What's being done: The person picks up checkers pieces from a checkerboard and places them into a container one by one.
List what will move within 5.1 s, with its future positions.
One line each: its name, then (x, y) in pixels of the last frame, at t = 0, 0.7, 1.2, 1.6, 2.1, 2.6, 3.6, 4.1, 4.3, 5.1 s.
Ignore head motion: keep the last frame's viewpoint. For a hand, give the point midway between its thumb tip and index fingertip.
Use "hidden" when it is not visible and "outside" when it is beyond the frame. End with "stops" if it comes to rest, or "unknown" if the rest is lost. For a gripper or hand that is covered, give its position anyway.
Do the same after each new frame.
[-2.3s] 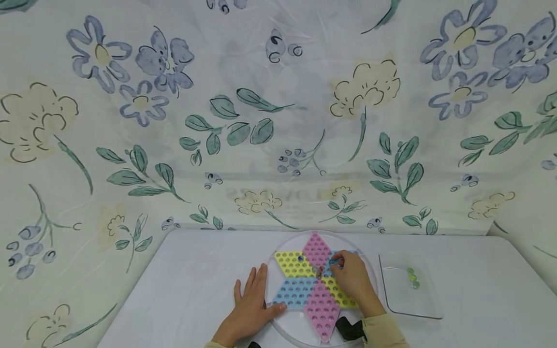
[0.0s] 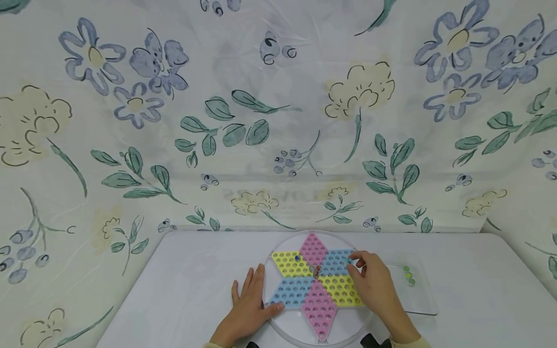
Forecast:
light blue glass marble: (351, 262) (366, 270) (375, 277) (382, 282) (386, 283) (393, 286) (412, 294) stops
right hand: (334, 260) (351, 268) (360, 274) (365, 278) (369, 280) (363, 275) (326, 267) (315, 264) (311, 264) (305, 260)

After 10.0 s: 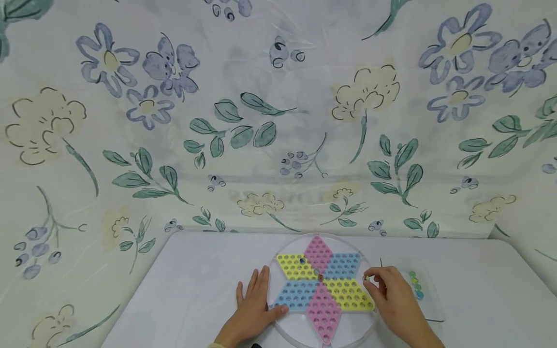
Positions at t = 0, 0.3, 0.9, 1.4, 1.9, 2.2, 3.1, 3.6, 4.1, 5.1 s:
clear marble with red swirl: (366, 278) (373, 281) (384, 286) (390, 290) (391, 291) (398, 296) (423, 315) stops
right hand: (349, 278) (356, 281) (367, 286) (372, 288) (372, 290) (369, 288) (332, 277) (319, 275) (309, 271) (306, 274)

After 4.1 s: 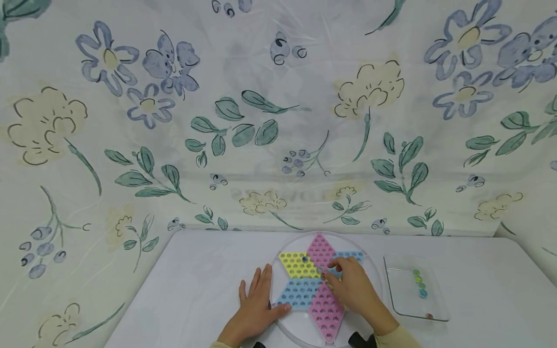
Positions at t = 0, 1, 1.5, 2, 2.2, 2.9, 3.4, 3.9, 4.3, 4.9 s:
red-orange glass marble: (324, 276) (323, 274) (322, 275) (324, 273) (324, 273) (330, 273) (337, 275) (349, 276) (359, 278) (376, 281)
right hand: (311, 270) (308, 273) (307, 275) (308, 274) (309, 274) (313, 273) (320, 275) (331, 277) (341, 279) (357, 281)

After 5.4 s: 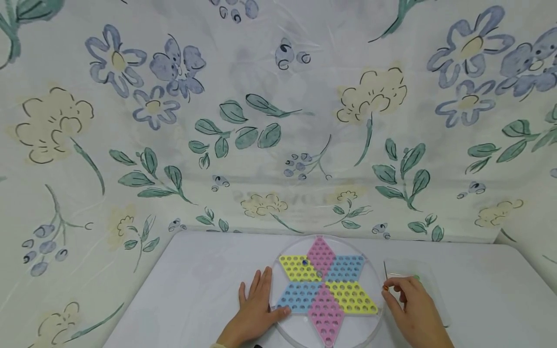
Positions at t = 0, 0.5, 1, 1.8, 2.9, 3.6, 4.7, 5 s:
red-orange glass marble: (386, 288) (392, 290) (393, 292) (422, 312) stops
right hand: (367, 287) (373, 289) (375, 291) (351, 279) (314, 267) (305, 263) (303, 270) (303, 271)

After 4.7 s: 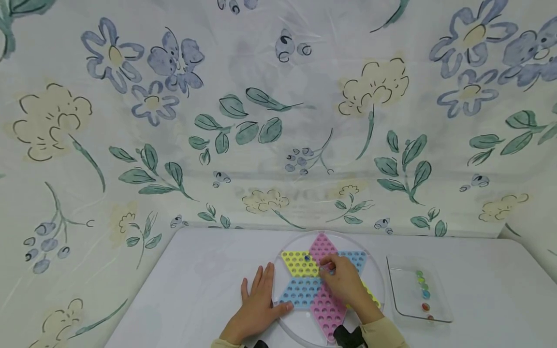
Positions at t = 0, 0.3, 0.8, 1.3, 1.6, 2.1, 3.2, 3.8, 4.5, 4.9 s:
pale green glass marble: (321, 269) (321, 269) (322, 269) (323, 266) (323, 264) (324, 264) (356, 267) (374, 273) (392, 281) (397, 283)
right hand: (305, 266) (305, 267) (306, 267) (307, 265) (307, 264) (308, 263) (339, 265) (357, 271) (374, 278) (378, 282)

